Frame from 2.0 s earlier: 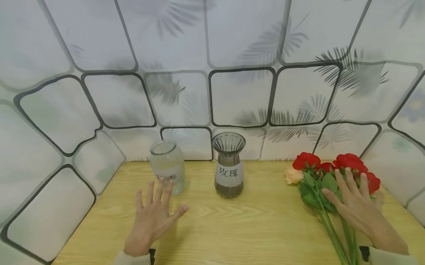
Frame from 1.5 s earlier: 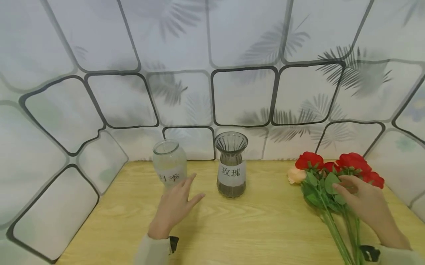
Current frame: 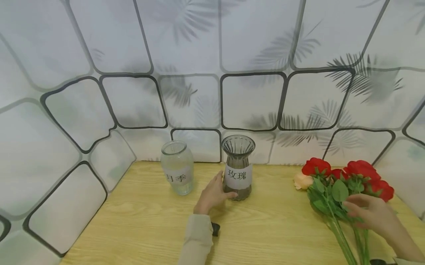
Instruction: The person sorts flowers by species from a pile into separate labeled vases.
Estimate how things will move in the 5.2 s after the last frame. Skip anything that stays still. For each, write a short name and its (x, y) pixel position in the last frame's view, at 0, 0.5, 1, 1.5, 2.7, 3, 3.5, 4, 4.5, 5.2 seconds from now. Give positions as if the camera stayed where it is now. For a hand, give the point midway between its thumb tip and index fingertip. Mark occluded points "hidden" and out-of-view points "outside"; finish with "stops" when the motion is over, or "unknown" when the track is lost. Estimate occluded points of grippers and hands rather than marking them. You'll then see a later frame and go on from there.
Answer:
red rose with green stem: (320, 185) (320, 185) (320, 185) (320, 185) (328, 175) (333, 172) (338, 168) (340, 164) (343, 160) (339, 156)

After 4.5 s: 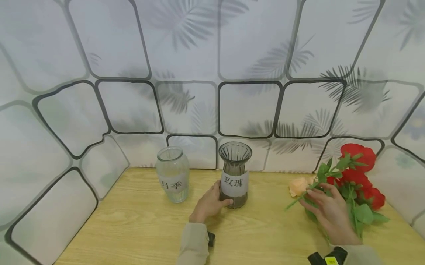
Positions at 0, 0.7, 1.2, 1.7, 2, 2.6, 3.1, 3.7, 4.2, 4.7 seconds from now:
red rose with green stem: (337, 167) (334, 163) (330, 158) (327, 154) (322, 153) (320, 151) (314, 142) (287, 128) (258, 124) (244, 143)
right hand: (314, 186) (306, 176) (300, 172) (292, 161) (287, 156) (280, 151) (274, 147) (252, 146) (245, 157) (249, 151)

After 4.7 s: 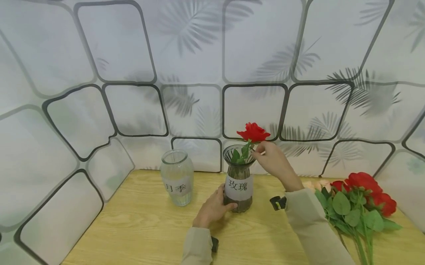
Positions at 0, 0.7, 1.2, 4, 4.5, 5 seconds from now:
right hand: (253, 154) (278, 171) (299, 182) unknown

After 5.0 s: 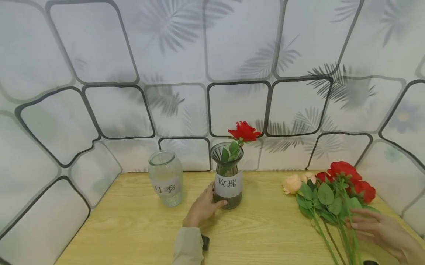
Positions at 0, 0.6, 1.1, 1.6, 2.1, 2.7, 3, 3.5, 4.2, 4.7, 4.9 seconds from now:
large red rose with long green stem: (343, 186) (347, 179) (359, 172) (372, 164) (378, 163) (370, 157) (364, 155) (359, 157) (346, 159) (335, 154) (330, 155)
right hand: (352, 215) (349, 204) unknown

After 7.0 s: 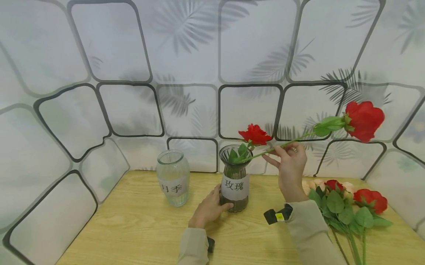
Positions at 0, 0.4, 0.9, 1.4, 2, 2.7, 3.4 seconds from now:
large red rose with long green stem: (325, 128) (312, 112) (272, 119) (243, 143) (249, 142) stops
right hand: (279, 146) (268, 143) (248, 155) (243, 156) (268, 167) (288, 179) (317, 189)

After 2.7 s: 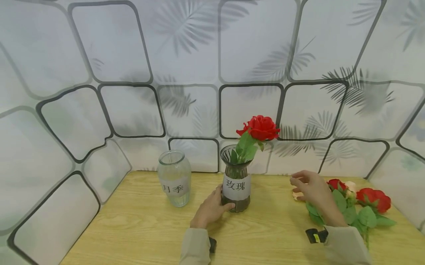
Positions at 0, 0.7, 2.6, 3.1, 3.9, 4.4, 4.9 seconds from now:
small dark red rose with brown stem: (338, 196) (338, 196) (338, 196) (338, 196) (335, 197) (339, 192) (348, 185)
right hand: (290, 178) (319, 188) unknown

